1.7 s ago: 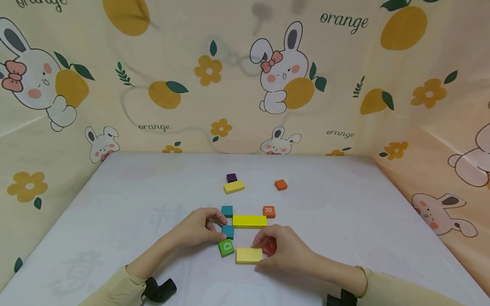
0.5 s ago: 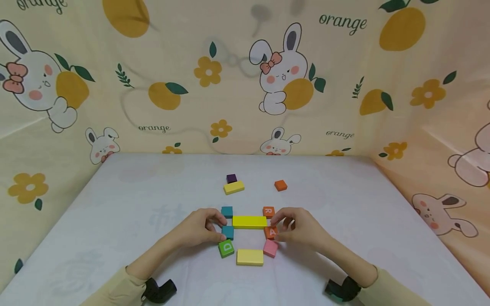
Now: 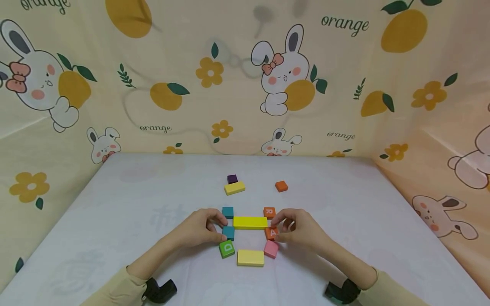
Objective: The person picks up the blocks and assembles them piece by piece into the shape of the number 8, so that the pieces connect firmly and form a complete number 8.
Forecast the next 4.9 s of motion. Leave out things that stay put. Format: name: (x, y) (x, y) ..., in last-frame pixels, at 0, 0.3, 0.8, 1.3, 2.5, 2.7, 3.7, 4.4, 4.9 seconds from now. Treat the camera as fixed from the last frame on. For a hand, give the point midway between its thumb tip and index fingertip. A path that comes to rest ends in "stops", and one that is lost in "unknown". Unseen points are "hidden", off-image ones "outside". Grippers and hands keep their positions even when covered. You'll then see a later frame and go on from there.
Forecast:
left hand: (231, 231) (231, 231) (229, 232) (231, 244) (235, 248) (235, 248) (225, 209) (231, 212) (230, 213)

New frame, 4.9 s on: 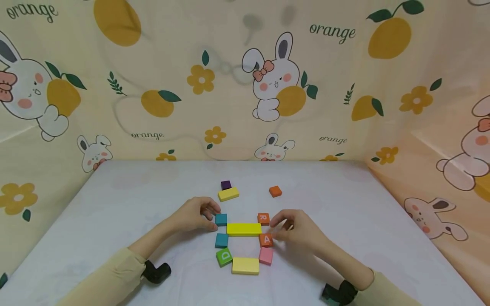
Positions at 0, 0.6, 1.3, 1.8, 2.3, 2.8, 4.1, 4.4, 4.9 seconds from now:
plain orange square block: (275, 191) (275, 191) (275, 191) (275, 191) (275, 192) (273, 191) (257, 208) stops
right hand: (276, 230) (287, 185) (282, 188) (282, 190) (282, 190) (279, 190) (263, 206) (263, 205) (270, 197)

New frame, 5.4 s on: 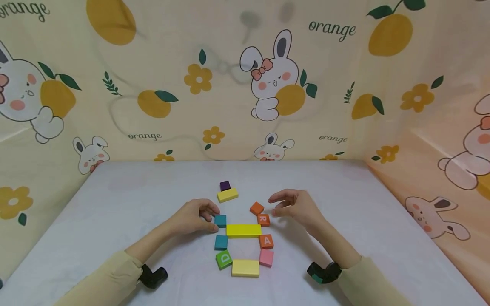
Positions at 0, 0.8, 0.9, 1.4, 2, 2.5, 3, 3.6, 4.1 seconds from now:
right hand: (275, 206) (272, 217) stops

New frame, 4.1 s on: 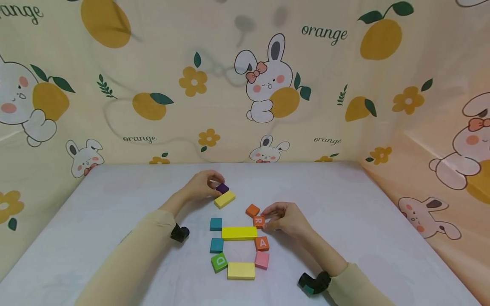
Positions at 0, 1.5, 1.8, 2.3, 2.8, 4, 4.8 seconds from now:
purple square block: (222, 189) (224, 209) (222, 210) stops
left hand: (227, 187) (227, 207) (225, 208) (224, 210) (224, 211) (222, 194) (223, 197)

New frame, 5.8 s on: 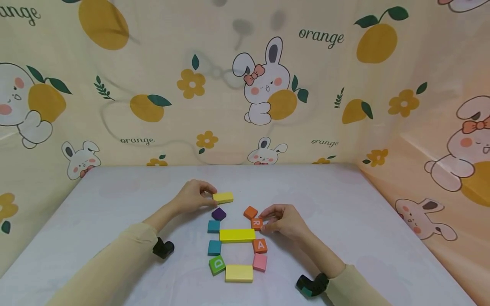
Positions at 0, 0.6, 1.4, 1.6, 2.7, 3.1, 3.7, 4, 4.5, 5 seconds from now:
small pale yellow rectangular block: (223, 198) (234, 204) (235, 207) stops
left hand: (223, 198) (233, 202) (234, 205) (235, 206) (223, 209) stops
right hand: (266, 222) (265, 222) (265, 222) (266, 222) (265, 221) (265, 211) (248, 201) stops

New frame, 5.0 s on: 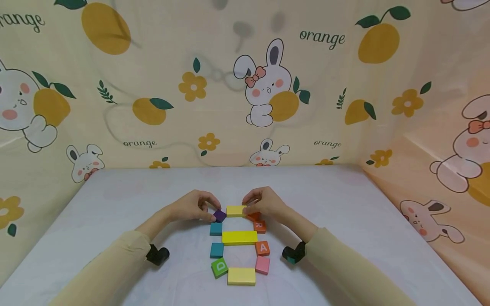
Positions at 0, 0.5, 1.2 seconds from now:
right hand: (248, 206) (258, 210) (259, 211)

